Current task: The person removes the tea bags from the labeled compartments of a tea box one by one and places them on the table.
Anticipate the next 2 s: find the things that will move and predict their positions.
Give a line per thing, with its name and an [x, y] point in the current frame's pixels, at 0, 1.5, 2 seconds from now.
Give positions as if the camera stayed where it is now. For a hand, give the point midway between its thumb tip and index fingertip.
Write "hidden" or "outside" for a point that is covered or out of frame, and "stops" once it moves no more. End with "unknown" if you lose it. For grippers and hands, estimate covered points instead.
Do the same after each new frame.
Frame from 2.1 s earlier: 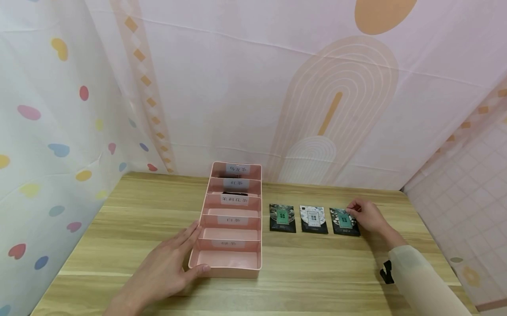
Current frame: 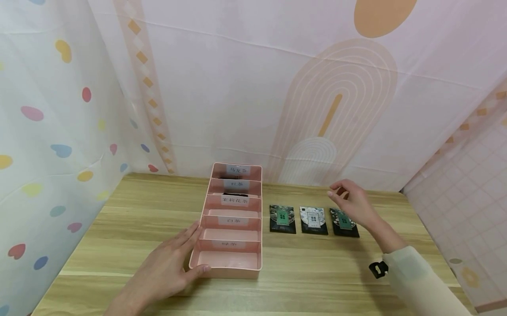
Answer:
right hand: [316, 191] [259, 186] unknown

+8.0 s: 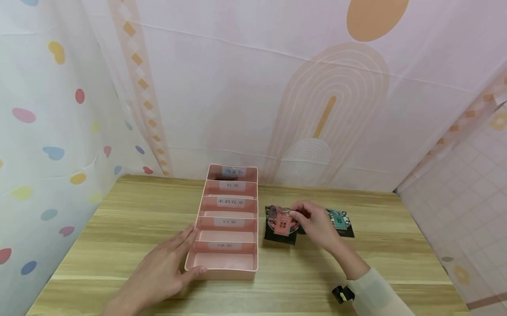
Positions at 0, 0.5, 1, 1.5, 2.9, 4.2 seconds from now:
red and black tea bag: [282, 224] [283, 240] [281, 249] [280, 255] stops
right hand: [278, 212] [277, 225] [274, 235] [272, 239] [274, 239] [262, 200]

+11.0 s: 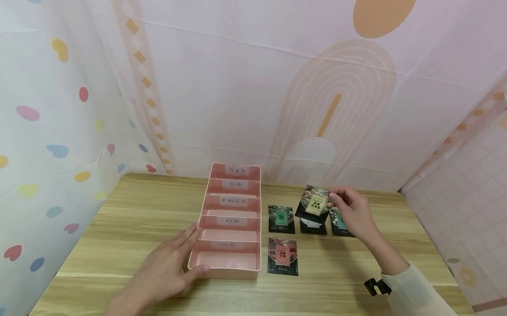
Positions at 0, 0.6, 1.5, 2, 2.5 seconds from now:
yellow and black tea bag: [315, 205] [322, 227] [321, 252] [321, 255] hidden
right hand: [316, 195] [321, 215] [316, 236] [314, 239] unknown

